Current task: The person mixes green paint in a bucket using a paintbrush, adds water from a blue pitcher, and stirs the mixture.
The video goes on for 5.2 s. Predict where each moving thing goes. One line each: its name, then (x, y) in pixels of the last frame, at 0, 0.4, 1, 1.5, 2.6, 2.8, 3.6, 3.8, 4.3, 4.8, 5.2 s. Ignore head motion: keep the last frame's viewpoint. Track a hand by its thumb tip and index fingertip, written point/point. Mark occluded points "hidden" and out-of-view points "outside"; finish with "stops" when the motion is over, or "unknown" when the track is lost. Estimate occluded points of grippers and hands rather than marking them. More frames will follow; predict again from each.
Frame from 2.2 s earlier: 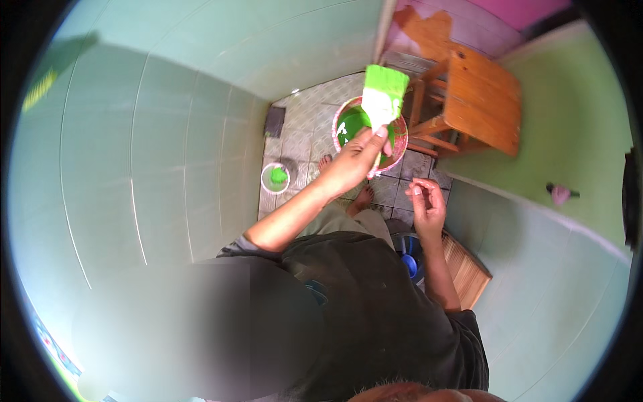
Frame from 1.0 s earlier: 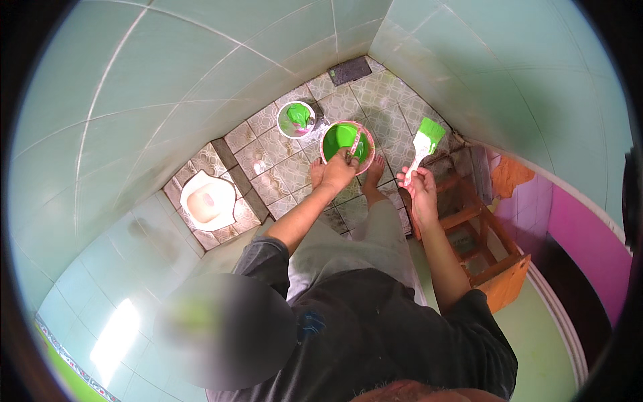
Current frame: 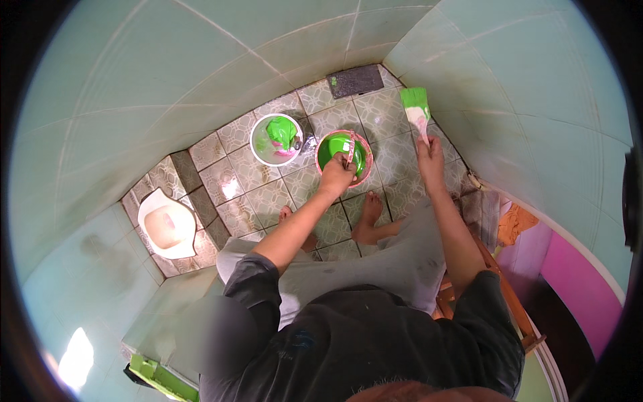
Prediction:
white paintbrush with green bristles: (418, 115) (399, 58) (386, 66) (374, 73) (349, 131) (347, 133) (351, 129) stops
left hand: (353, 164)/(350, 162) (354, 156)/(349, 151) (313, 163)/(309, 156) (267, 143)/(261, 138) (267, 145)/(258, 145) (266, 145)/(257, 145) (271, 146)/(274, 137) (272, 134)/(268, 131) (278, 125)/(274, 127) (287, 135)/(283, 139) (281, 137)/(281, 138)
right hand: (418, 139)/(422, 141) (403, 79)/(408, 80) (398, 73)/(402, 74) (386, 92)/(389, 94) (371, 130)/(369, 130) (368, 129)/(364, 129) (369, 128)/(365, 128) stops

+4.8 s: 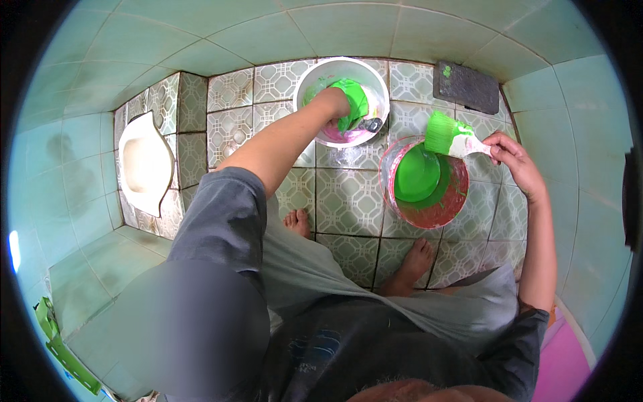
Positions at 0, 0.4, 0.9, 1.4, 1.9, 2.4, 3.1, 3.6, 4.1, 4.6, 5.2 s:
white paintbrush with green bristles: (459, 142) (456, 141) (457, 133) (450, 118) (443, 119) (409, 96) (348, 96) (342, 92) stops
knotted plastic bag of green paint: (352, 104) (350, 103) (347, 101) (340, 86) (345, 68) (282, 10) (197, 38) (243, 41) (484, 108) (504, 206) (468, 215)
left hand: (347, 113)/(338, 117) (337, 114)/(334, 116) (346, 90)/(339, 94) (327, 59)/(322, 68) (335, 33)/(334, 41) outside (172, 8)/(165, 24) outside (365, 5)/outside (500, 236)/(492, 168) (484, 226)/(481, 208)
right hand: (492, 149)/(486, 149) (490, 147)/(483, 148) (493, 142)/(486, 140) (491, 134)/(482, 132) (487, 134)/(478, 133) (445, 103)/(442, 98) (350, 74)/(351, 68) (282, 41)/outside (512, 34)/(490, 24) (530, 169)/(517, 171) (465, 197)/(469, 187)

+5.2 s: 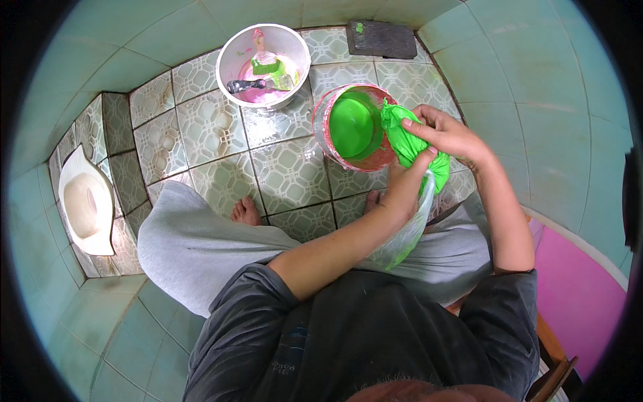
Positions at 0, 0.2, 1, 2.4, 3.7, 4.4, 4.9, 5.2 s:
knotted plastic bag of green paint: (413, 145) (400, 139) (392, 137) (390, 139) (393, 138) (389, 135) stops
left hand: (432, 148)/(423, 136) (412, 139)/(411, 133) (417, 147)/(410, 143) (419, 152)/(421, 153) (417, 148)/(417, 144) (422, 153)/(413, 144) (424, 155)/(420, 148) (424, 152)/(422, 150)
right hand: (405, 126)/(406, 122) (394, 142)/(397, 124) (386, 147)/(380, 133) (389, 144)/(379, 138) (393, 137)/(389, 131) (383, 152)/(375, 136) (389, 145)/(382, 138) (391, 143)/(384, 135)

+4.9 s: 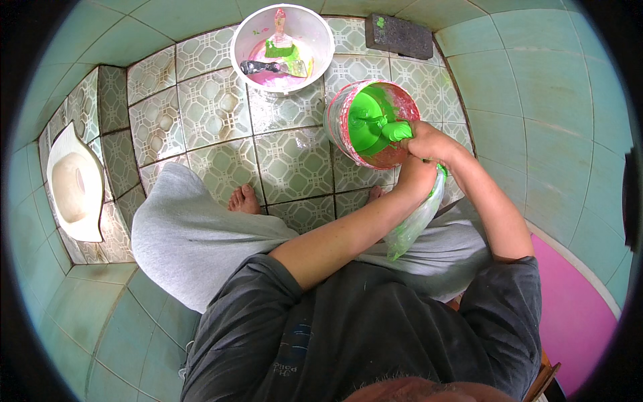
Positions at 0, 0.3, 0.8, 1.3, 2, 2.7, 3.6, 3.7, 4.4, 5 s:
knotted plastic bag of green paint: (401, 133) (401, 132) (401, 132) (402, 131) (399, 129) (398, 127) (416, 138) (417, 138) (416, 147) (417, 148)
left hand: (435, 158)/(431, 150) (435, 155)/(432, 152) (433, 155)/(435, 154) (435, 156)/(431, 151) (432, 153)/(431, 163) (432, 155)/(434, 160) (436, 148)/(432, 149) (436, 148)/(432, 149) (433, 145)/(423, 151) (428, 145)/(418, 149)
right hand: (401, 144)/(393, 136) (403, 141)/(396, 133) (406, 138)/(402, 137) (404, 138)/(402, 141) (396, 136)/(399, 136) (401, 132)/(402, 134) (408, 146)/(401, 134) (408, 146)/(400, 135) (404, 139)/(405, 146) (399, 129)/(398, 138)

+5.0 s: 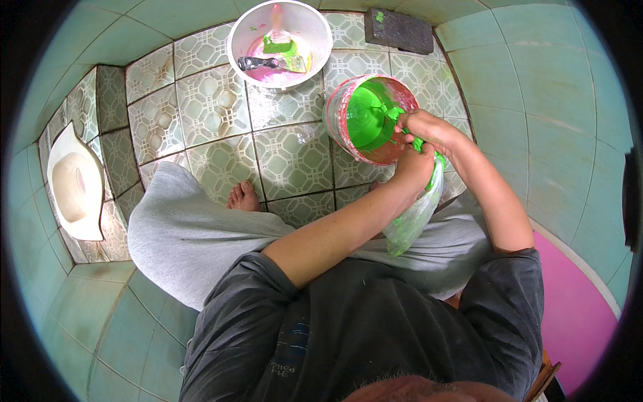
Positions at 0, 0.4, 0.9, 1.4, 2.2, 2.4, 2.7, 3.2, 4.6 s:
left hand: (428, 140)/(418, 144) (430, 138)/(416, 141) (431, 141)/(421, 144) (430, 149)/(431, 159) (432, 149)/(433, 162) (433, 149)/(434, 164) (433, 149)/(434, 163) (435, 152)/(439, 163) (436, 143)/(430, 159)
right hand: (398, 124)/(398, 134) (396, 116)/(399, 130) (393, 115)/(396, 127) (392, 116)/(397, 124) (388, 117)/(395, 130) (385, 118)/(393, 133) (386, 122)/(395, 136) (400, 117)/(396, 130) (392, 113)/(391, 121)

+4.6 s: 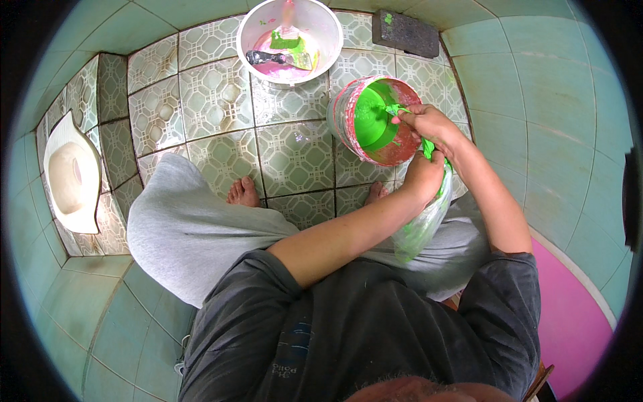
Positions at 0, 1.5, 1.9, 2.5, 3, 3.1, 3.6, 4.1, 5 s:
knotted plastic bag of green paint: (427, 149) (428, 148) (428, 148) (427, 146) (430, 156) (429, 155) (428, 155) (424, 166) (420, 152)
paint scraper with dark handle: (280, 59) (280, 59) (280, 59) (280, 59) (280, 59) (280, 59) (280, 59) (280, 59) (352, 37)
left hand: (439, 146)/(433, 162) (441, 151)/(438, 156) (442, 151)/(438, 154) (441, 143)/(438, 144) (420, 128)/(422, 129) (416, 127)/(419, 129) (414, 125)/(419, 130) (416, 126)/(419, 126) (411, 128)/(412, 125)
right hand: (398, 115)/(395, 123) (399, 118)/(400, 121) (399, 118)/(400, 121) (400, 117)/(403, 121) (406, 114)/(404, 120) (406, 114)/(405, 118) (406, 114)/(408, 116) (312, 63)/(312, 45) (381, 44)/(390, 35)

